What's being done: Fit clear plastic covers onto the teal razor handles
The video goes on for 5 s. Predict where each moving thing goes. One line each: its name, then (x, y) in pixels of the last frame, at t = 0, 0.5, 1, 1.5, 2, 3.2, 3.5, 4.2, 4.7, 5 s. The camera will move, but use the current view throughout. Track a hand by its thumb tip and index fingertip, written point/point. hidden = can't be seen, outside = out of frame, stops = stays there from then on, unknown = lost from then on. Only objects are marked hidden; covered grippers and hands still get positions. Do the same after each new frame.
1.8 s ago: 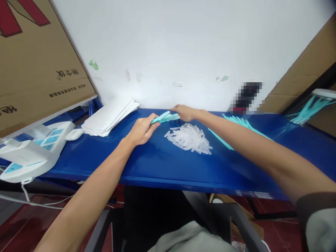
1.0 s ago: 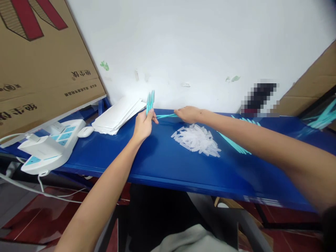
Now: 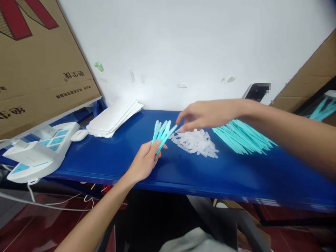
bunch of teal razor handles: (162, 135) (162, 137) (175, 145) (173, 146) (174, 149) (180, 160) (175, 168) (175, 165) (177, 156) (179, 160)
left hand: (166, 140)/(165, 149) (164, 143)/(166, 153) (176, 152)/(172, 169) (176, 151)/(177, 164) (178, 154)/(183, 164) (167, 155)/(177, 158) (170, 162)/(187, 170) (170, 150)/(187, 173) (174, 146)/(188, 169) (179, 152)/(189, 163)
right hand: (180, 133)/(177, 131) (194, 144)/(189, 143) (190, 142)/(192, 152) (188, 145)/(189, 150) (190, 149)/(188, 151) (185, 133)/(187, 141) (169, 138)/(177, 144) (170, 138)/(177, 144) (173, 134)/(179, 139) (180, 133)/(180, 134)

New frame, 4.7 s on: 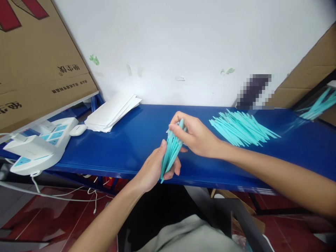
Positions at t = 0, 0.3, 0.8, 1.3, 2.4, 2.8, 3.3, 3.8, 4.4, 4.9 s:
bunch of teal razor handles: (172, 148) (175, 152) (174, 154) (176, 148) (176, 144) (173, 141) (168, 140) (170, 139) (171, 142) (174, 145)
left hand: (169, 139)/(183, 161) (175, 144)/(184, 156) (175, 142)/(183, 156) (178, 148)/(184, 162) (177, 149)/(177, 159) (174, 145)/(175, 157) (171, 141)/(169, 153) (173, 143)/(172, 153) (174, 143)/(172, 154) (176, 146)/(173, 158)
right hand: (168, 127)/(174, 132) (175, 125)/(175, 126) (170, 130)/(168, 130) (173, 132)/(173, 135) (180, 130)/(166, 129) (185, 123)/(173, 125) (175, 135)/(186, 146) (179, 130)/(187, 141) (178, 130)/(186, 141) (173, 133)/(186, 144)

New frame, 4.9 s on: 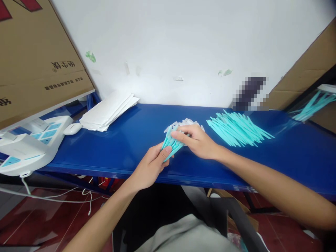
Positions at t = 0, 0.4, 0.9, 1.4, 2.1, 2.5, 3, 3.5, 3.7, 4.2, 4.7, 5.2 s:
bunch of teal razor handles: (171, 144) (175, 145) (156, 138) (165, 152) (168, 157) (169, 157) (168, 157) (167, 155) (168, 154) (167, 153) (161, 147) (153, 135)
clear plastic razor cover: hidden hidden hidden (182, 123) (173, 145) (173, 146) (170, 146) (169, 140) (169, 141) (169, 140) hidden hidden
left hand: (173, 145)/(170, 158) (176, 148)/(171, 161) (153, 141)/(148, 154) (163, 149)/(157, 165) (166, 156)/(156, 173) (166, 156)/(156, 172) (166, 155)/(155, 169) (164, 152)/(153, 167) (164, 151)/(154, 167) (163, 152)/(153, 166) (158, 146)/(150, 163) (157, 146)/(156, 145)
right hand: (171, 132)/(183, 144) (174, 140)/(194, 146) (191, 114)/(205, 123) (180, 123)/(186, 128) (173, 152)/(190, 150) (174, 151)/(191, 149) (167, 150)/(189, 145) (169, 145)/(189, 143) (169, 144)/(187, 144) (169, 142)/(188, 141) (190, 121)/(202, 125) (185, 127)/(191, 133)

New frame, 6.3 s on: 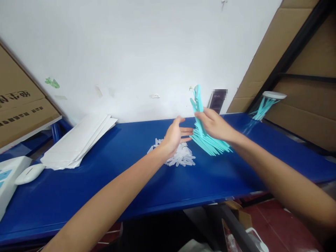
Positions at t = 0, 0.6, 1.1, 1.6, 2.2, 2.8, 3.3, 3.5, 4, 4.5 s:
bunch of teal razor handles: (199, 111) (209, 133) hidden hidden hidden hidden hidden hidden hidden hidden
pile of clear plastic covers: (174, 153) (174, 153) (174, 153) (173, 150) (167, 147) (164, 144) (161, 143) (159, 141) stops
small bunch of teal razor handles: hidden hidden hidden hidden hidden hidden (204, 145) (203, 145) (201, 148) (177, 166)
left hand: (178, 115)/(187, 119) (128, 126)/(132, 130) (149, 135)/(150, 134) (195, 156)/(188, 140) (197, 159)/(199, 148) (190, 159)/(195, 147) (183, 150)/(188, 144) (180, 146)/(184, 142) (181, 147)/(181, 142) (172, 127)/(171, 130)
right hand: (195, 113)/(197, 120) (206, 138)/(213, 138) (201, 120)/(205, 124) (203, 131)/(206, 133) (200, 147)/(202, 144) (197, 146)/(201, 143) (199, 145)/(201, 143) (199, 145)/(201, 145) (197, 148)/(200, 151) (182, 170)/(180, 168)

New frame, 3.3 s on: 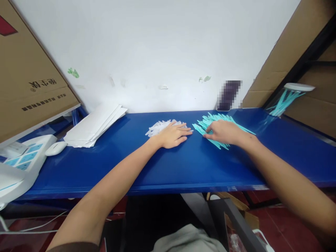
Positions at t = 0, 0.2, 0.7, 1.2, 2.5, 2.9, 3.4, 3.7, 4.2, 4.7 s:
small bunch of teal razor handles: (210, 136) (209, 136) (206, 138) (180, 152) (168, 157) stops
left hand: (187, 139)/(193, 134) (185, 135)/(189, 132) (186, 136)/(187, 132) (177, 115)/(176, 119) (162, 186)/(161, 163) (162, 185)/(159, 161) (162, 186)/(162, 164) (162, 185)/(161, 162) (163, 185)/(159, 161) (163, 178)/(159, 158)
right hand: (204, 135)/(207, 135) (205, 135)/(207, 136) (202, 138)/(205, 142) (185, 155)/(184, 155) (172, 155)/(168, 153) (173, 163)/(166, 162) (172, 163)/(169, 162) (172, 161)/(167, 159) (171, 156)/(167, 155) (172, 159)/(163, 151)

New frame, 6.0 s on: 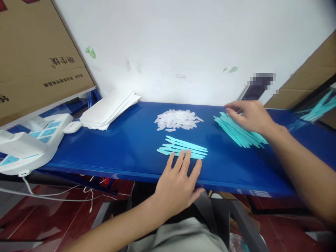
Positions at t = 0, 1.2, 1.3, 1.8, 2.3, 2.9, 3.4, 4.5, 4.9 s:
small bunch of teal razor handles: hidden hidden (231, 130) (197, 138) (190, 141) stops
single teal razor handle: hidden hidden hidden (223, 146) (223, 146) (223, 146) (219, 136) (207, 138) (190, 134)
left hand: (204, 187)/(201, 161) (204, 187)/(204, 161) (204, 187)/(204, 161) (203, 189)/(204, 162) (212, 187)/(199, 150) (209, 185)/(200, 152) (208, 184)/(201, 152) (208, 183)/(203, 157) (205, 183)/(205, 169)

